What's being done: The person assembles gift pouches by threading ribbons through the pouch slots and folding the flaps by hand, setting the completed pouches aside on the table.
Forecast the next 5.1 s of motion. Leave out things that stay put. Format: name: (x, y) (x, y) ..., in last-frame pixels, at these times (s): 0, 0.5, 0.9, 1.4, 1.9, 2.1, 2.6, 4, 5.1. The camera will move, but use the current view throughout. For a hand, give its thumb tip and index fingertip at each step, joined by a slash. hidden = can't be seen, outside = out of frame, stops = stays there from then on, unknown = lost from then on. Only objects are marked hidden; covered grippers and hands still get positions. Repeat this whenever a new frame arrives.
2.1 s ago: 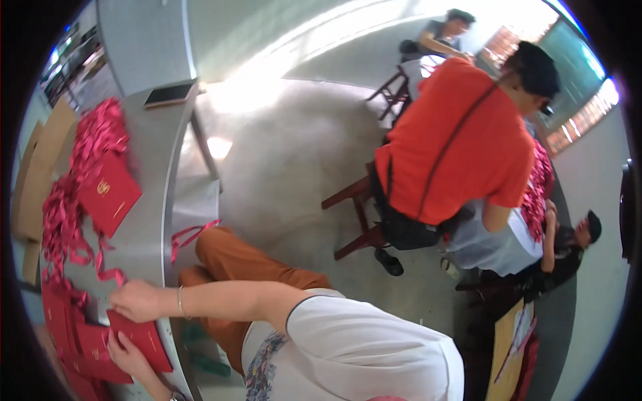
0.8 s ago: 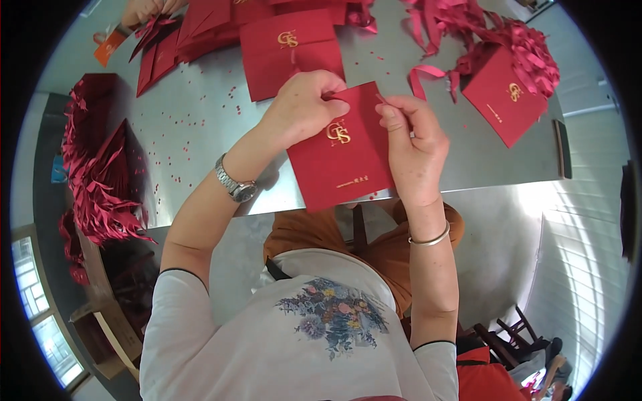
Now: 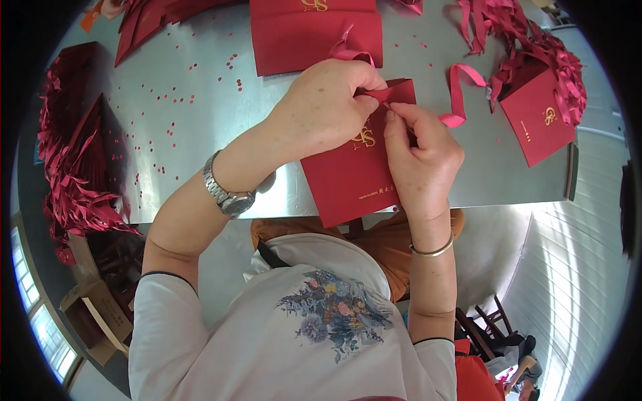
red paper gift pouch with gold logo: (356, 160) (362, 167) (359, 169) (356, 173) (353, 170) (395, 194) (404, 192) (406, 147) (405, 141)
red satin ribbon: (456, 90) (452, 91) (457, 95) (456, 116) (391, 127) (438, 161) (438, 161) (435, 157) (479, 140)
left hand: (366, 101)/(371, 88) (371, 106)/(380, 95) (384, 98)/(391, 96) (358, 97)/(361, 93) (305, 39)/(313, 27) (314, 133)/(313, 115) (371, 167)/(366, 145) (374, 121)/(365, 107) (410, 207)/(416, 192)
right hand: (393, 112)/(396, 108) (396, 107)/(403, 107) (392, 126)/(411, 112) (377, 133)/(396, 111) (387, 131)/(399, 116) (450, 152)/(465, 138) (503, 164)/(501, 152) (432, 163)/(428, 154) (480, 186)/(492, 150)

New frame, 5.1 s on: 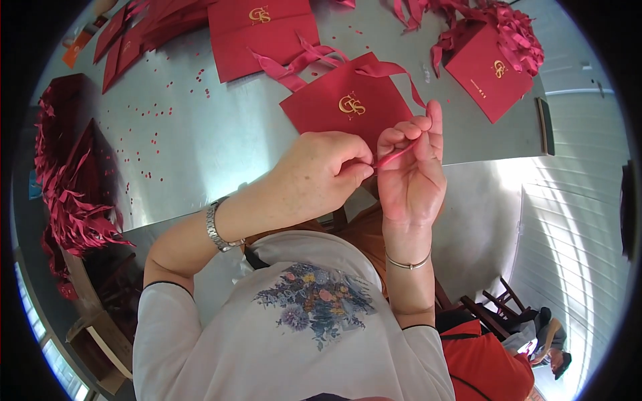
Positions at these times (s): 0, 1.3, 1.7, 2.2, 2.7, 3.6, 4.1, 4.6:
red paper gift pouch with gold logo: (349, 112) (351, 120) (355, 118) (356, 120) (354, 141) stops
red satin ribbon: (413, 92) (384, 94) (377, 95) (379, 95) (378, 98) (372, 101) (366, 100) (380, 104)
left hand: (367, 171)/(369, 157) (299, 110)/(299, 87) (313, 117)/(310, 98) (310, 118)/(318, 103) (317, 120)/(324, 104) (312, 121)/(315, 107) stops
right hand: (429, 136)/(435, 103) (350, 138)/(354, 129) (342, 128)/(348, 119) (349, 127)/(354, 119) (345, 124)/(343, 114) (337, 126)/(338, 121) (327, 125)/(334, 131) (343, 125)/(344, 123)

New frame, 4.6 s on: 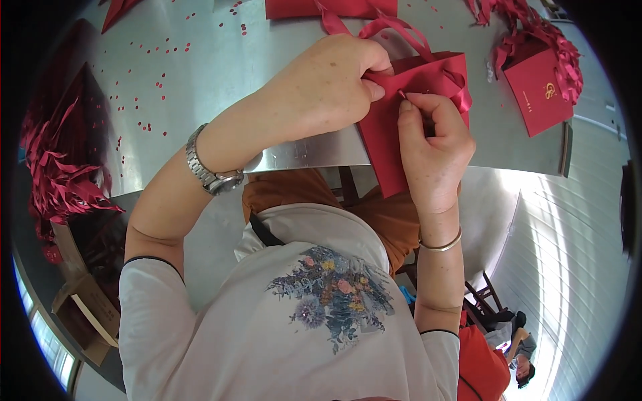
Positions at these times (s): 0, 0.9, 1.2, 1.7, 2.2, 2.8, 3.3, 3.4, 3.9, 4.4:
red paper gift pouch with gold logo: (411, 120) (406, 118) (405, 118) (419, 113) (441, 106) (426, 98) (422, 93) (418, 92) (415, 90) (420, 88)
red satin ribbon: (459, 94) (451, 83) (450, 72) (469, 71) (463, 97) (443, 115) (469, 126) (463, 126) (405, 68) (399, 59)
left hand: (373, 88)/(375, 75) (372, 89)/(378, 75) (376, 86)/(387, 72) (384, 67)/(389, 65) (372, 90)/(379, 86) (361, 79)/(371, 81) (354, 73)/(367, 70) (353, 72)/(364, 68) outside (367, 15)/(382, 9)
right hand: (407, 102)/(409, 100) (402, 97)/(405, 100) (399, 93)/(403, 90) (408, 90)/(414, 77) (397, 113)/(401, 94) (452, 112)/(441, 123) (488, 115)/(485, 105) (482, 117)/(476, 103) (463, 107)/(460, 85) (460, 112)/(459, 90)

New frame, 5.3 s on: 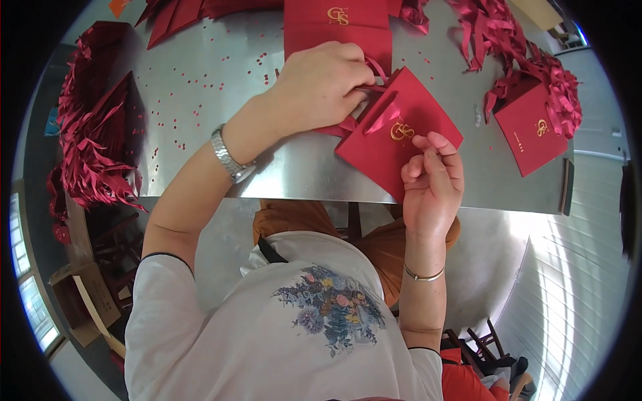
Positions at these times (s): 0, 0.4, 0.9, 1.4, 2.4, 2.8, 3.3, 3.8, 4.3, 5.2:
red paper gift pouch with gold logo: (398, 136) (389, 138) (392, 139) (396, 139) (542, 143) (516, 144) (537, 121) (540, 120) (524, 142) (524, 142)
red satin ribbon: (383, 116) (363, 119) (366, 119) (364, 111) (556, 129) (534, 130) (551, 115) (555, 113) hidden hidden
red paper gift pouch with gold logo: (338, 30) (338, 30) (338, 30) (338, 30) (338, 30) (338, 30) (338, 30) (338, 30) (342, 27) (346, 127)
red satin ribbon: hidden hidden hidden hidden hidden hidden hidden hidden (497, 75) (462, 121)
left hand: (357, 86)/(364, 77) (334, 53)/(332, 50) (323, 137)/(334, 124) (341, 112)/(327, 104) (455, 125)/(489, 100) (337, 92)/(348, 73) (332, 103)/(341, 86) (334, 103)/(341, 89) (335, 85)/(341, 71) (352, 90)/(351, 72)
right hand: (432, 152)/(432, 135) (428, 149)/(428, 132) (424, 148)/(425, 132) (409, 149)/(410, 136) (549, 166)/(548, 164) (517, 155)/(546, 158) (507, 127)/(525, 116) (515, 126)/(530, 117) (476, 94)/(474, 88) (392, 115)/(396, 109)

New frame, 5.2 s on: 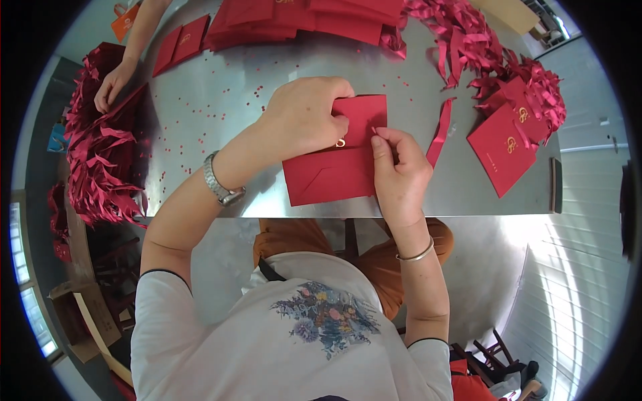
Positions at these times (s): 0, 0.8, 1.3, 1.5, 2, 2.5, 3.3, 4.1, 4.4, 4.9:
red paper gift pouch with gold logo: (336, 152) (342, 172) (339, 173) (337, 175) (339, 185) (352, 188) (354, 174) (354, 174) (350, 160) (342, 148)
red satin ribbon: (439, 138) (437, 132) (437, 125) (436, 130) (440, 141) (435, 147) (403, 152) (405, 154) (418, 135) (386, 145)
left hand: (339, 119)/(338, 103) (348, 134)/(359, 121) (348, 136)/(357, 124) (349, 122)/(356, 121) (348, 122)/(353, 121) (322, 149)/(326, 140) (323, 138)/(320, 135) (321, 138)/(317, 135) (314, 126)/(312, 125) (305, 115)/(303, 115)
right hand: (376, 139)/(379, 133) (372, 134)/(374, 132) (362, 128)/(370, 117) (361, 136)/(372, 125) (362, 149)/(375, 141) (378, 151)/(386, 145) outside (468, 150)/(462, 139) (473, 183)/(471, 177) (428, 147)/(431, 131)

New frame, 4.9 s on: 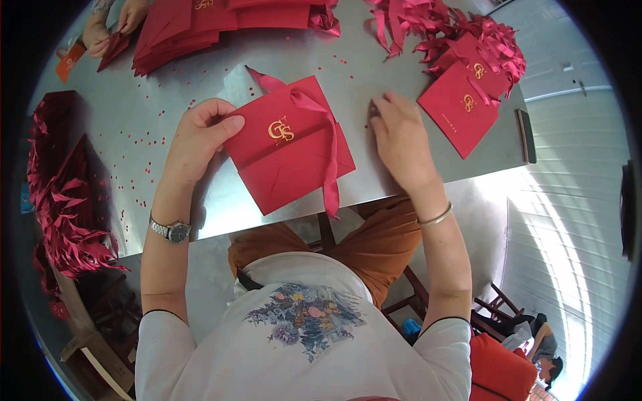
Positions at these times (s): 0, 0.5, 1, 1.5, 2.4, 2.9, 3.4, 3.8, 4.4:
red paper gift pouch with gold logo: (287, 143) (285, 157) (287, 153) (291, 152) (287, 155) (319, 172) (323, 173) (320, 177) (324, 180)
red satin ribbon: (329, 125) (329, 125) (332, 133) (321, 141) (327, 154) (349, 137) (343, 132) (340, 130) (349, 138)
left hand: (240, 119)/(240, 119) (240, 125)/(241, 122) (245, 121)/(247, 119) (248, 122)/(248, 119) (250, 116)/(252, 114) (284, 142)/(288, 136) (291, 148)/(295, 143) (297, 145)/(296, 145) (293, 152)/(295, 147)
right hand: (379, 122)/(379, 105) (380, 244)/(373, 231) (345, 206)/(335, 194) (326, 236)/(319, 232) (334, 226)/(323, 224) (304, 164)/(309, 167) (309, 162)/(314, 167) (309, 157)/(313, 165) (316, 163)/(320, 160)

